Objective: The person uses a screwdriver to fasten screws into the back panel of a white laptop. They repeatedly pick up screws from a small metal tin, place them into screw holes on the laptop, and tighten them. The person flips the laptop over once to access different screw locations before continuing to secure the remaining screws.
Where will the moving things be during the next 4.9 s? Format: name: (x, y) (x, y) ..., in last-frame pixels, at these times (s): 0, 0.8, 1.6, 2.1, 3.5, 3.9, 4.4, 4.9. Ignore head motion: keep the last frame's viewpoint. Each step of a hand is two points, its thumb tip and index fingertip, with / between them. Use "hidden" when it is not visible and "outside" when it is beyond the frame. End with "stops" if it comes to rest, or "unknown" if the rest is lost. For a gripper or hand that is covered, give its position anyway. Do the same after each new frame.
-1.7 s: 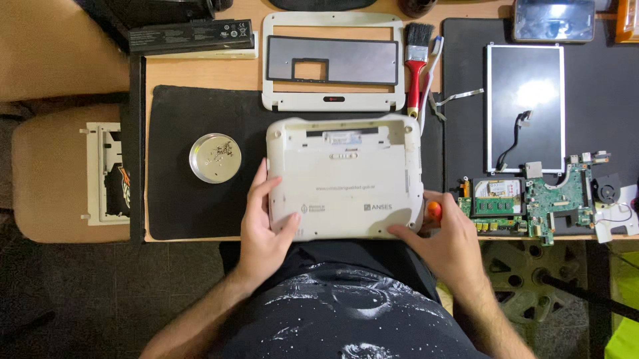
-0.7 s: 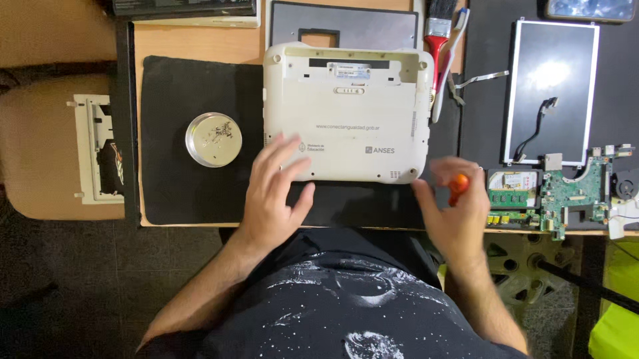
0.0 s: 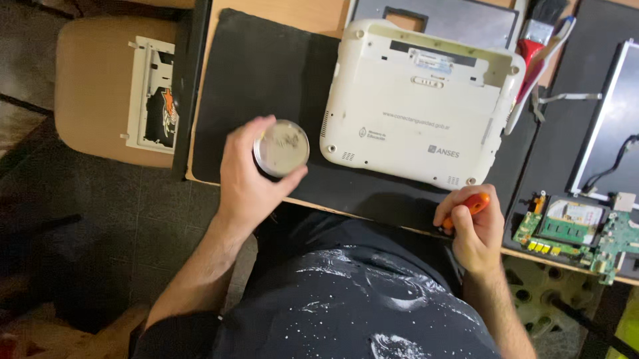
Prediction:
orange-red screwdriver: (468, 208) (481, 209) (447, 193) (441, 194) (465, 198) (468, 198) (518, 208) (535, 198)
small round metal tin of screws: (282, 149) (397, 201) (394, 198) (394, 198) (397, 198) (397, 199) (403, 200) hidden
tiny dark screw: hidden hidden hidden hidden hidden (415, 193) (457, 190) (485, 180)
left hand: (306, 167)/(266, 120) (399, 236)/(408, 190) (397, 215)/(384, 203) (399, 215)/(384, 204) (422, 199)/(409, 188) (416, 189)/(408, 190) (424, 207)/(419, 188) (454, 236)/(463, 190)
right hand: (461, 205)/(457, 201) (469, 213)/(482, 192) (428, 197)/(474, 195) (422, 199)/(465, 197) (444, 200)/(500, 201) (446, 201)/(500, 202) (486, 209)/(555, 219) (506, 195)/(579, 214)

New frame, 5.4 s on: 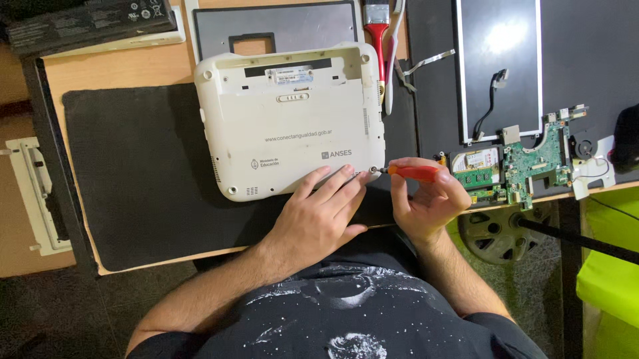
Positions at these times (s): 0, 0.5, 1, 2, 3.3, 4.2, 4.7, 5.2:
orange-red screwdriver: (412, 173) (407, 172) (400, 174) (394, 175) (395, 171) stops
left hand: (366, 227)/(365, 185) (365, 225)/(365, 188) (368, 226)/(364, 190) (364, 228)/(364, 192) (359, 236)/(351, 203) stops
right hand: (389, 175)/(441, 176) (388, 174)/(430, 173) (381, 173)/(413, 173) (374, 174)/(405, 179) (377, 169)/(411, 174) (380, 170)/(417, 175) (380, 164)/(417, 167) (386, 169)/(418, 169)

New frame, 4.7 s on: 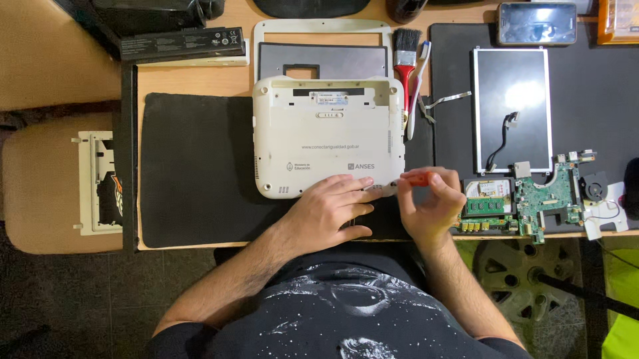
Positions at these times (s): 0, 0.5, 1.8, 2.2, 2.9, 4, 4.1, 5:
orange-red screwdriver: (416, 179) (416, 180) (415, 183) (415, 182) (414, 184) (378, 197) (370, 200) (362, 203)
left hand: (375, 234)/(370, 209) (375, 233)/(371, 208) (373, 230)/(371, 209) (374, 229)/(373, 207) (372, 228)/(371, 207) (319, 221)/(313, 218) (321, 224)/(314, 217) (323, 211)/(317, 207)
right hand: (399, 176)/(431, 177) (404, 179)/(433, 178) (398, 180)/(430, 181) (404, 179)/(429, 179) (398, 178)/(426, 185) (365, 203)/(399, 189) (356, 207)/(390, 192) (349, 209)/(380, 196)

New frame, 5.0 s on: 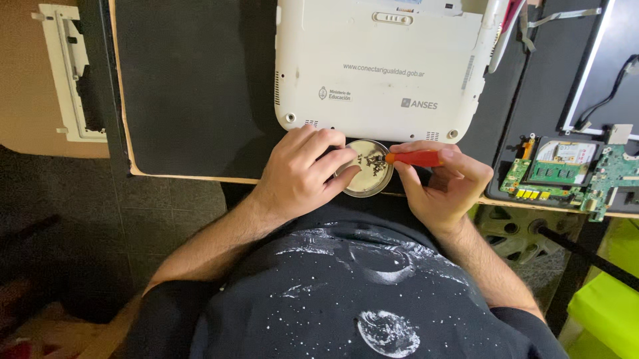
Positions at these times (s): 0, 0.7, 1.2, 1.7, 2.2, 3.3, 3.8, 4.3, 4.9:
orange-red screwdriver: (415, 158) (445, 152) (415, 161) (408, 161) (424, 160) (425, 162) (434, 160) (359, 126) (297, 113)
tiny dark screw: hidden hidden hidden hidden hidden hidden (383, 164) (305, 138) (265, 119)
left hand: (360, 160)/(354, 154) (384, 160)/(377, 163) (356, 174)/(349, 162) (363, 175)/(352, 164) (365, 161)/(362, 160) (364, 153)/(358, 162) (363, 159)/(355, 163) (296, 143)/(284, 127) (279, 135)/(271, 128)
right hand: (394, 162)/(446, 154) (433, 155)/(484, 143) (395, 165)/(451, 157) (391, 168)/(441, 159) (407, 164)/(460, 156) (407, 166)/(462, 161) (414, 163)/(472, 158) (346, 132)/(391, 118) (291, 122)/(307, 101)

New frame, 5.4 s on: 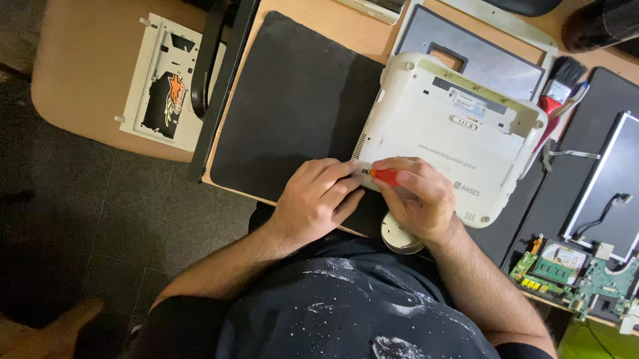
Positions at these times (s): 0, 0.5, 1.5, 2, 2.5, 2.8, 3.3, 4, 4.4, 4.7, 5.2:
left hand: (364, 185)/(362, 180) (363, 188)/(362, 182) (366, 190)/(362, 186) (369, 192)/(361, 189) (369, 191)/(363, 186) (368, 191)/(361, 187) (369, 191)/(361, 187) (376, 175)/(371, 180) (377, 175)/(376, 174) (383, 178)/(379, 171) (388, 178)/(384, 170)
right hand: (373, 184)/(393, 173) (375, 180)/(390, 175) (375, 172)/(387, 168) (370, 174)/(375, 170) (373, 177)/(388, 171) (372, 178)/(376, 174) (370, 179)/(373, 172) (377, 182)/(372, 175) (374, 186)/(377, 181) (370, 185)/(388, 181) (376, 184)/(390, 177)

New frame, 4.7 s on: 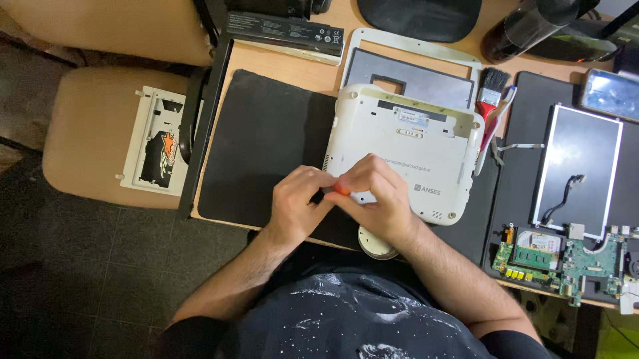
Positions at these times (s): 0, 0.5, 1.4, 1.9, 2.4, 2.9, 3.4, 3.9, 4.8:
orange-red screwdriver: (340, 188) (344, 186) (337, 189) (337, 187) (446, 205) (451, 226) (448, 231) (437, 234) (441, 235)
left hand: (344, 187)/(340, 182) (349, 187)/(344, 180) (347, 186)/(341, 184) (345, 187)/(333, 183) (363, 219)/(356, 218) (390, 260)/(382, 228) (388, 269)/(383, 228) (388, 271)/(385, 229) (398, 240)/(392, 226)
right hand: (328, 192)/(341, 185) (332, 191)/(341, 182) (334, 194)/(334, 188) (329, 190)/(331, 180) (451, 212)/(463, 199) (438, 226)/(463, 213) (431, 234)/(458, 218) (415, 233)/(442, 222) (420, 235)/(446, 228)

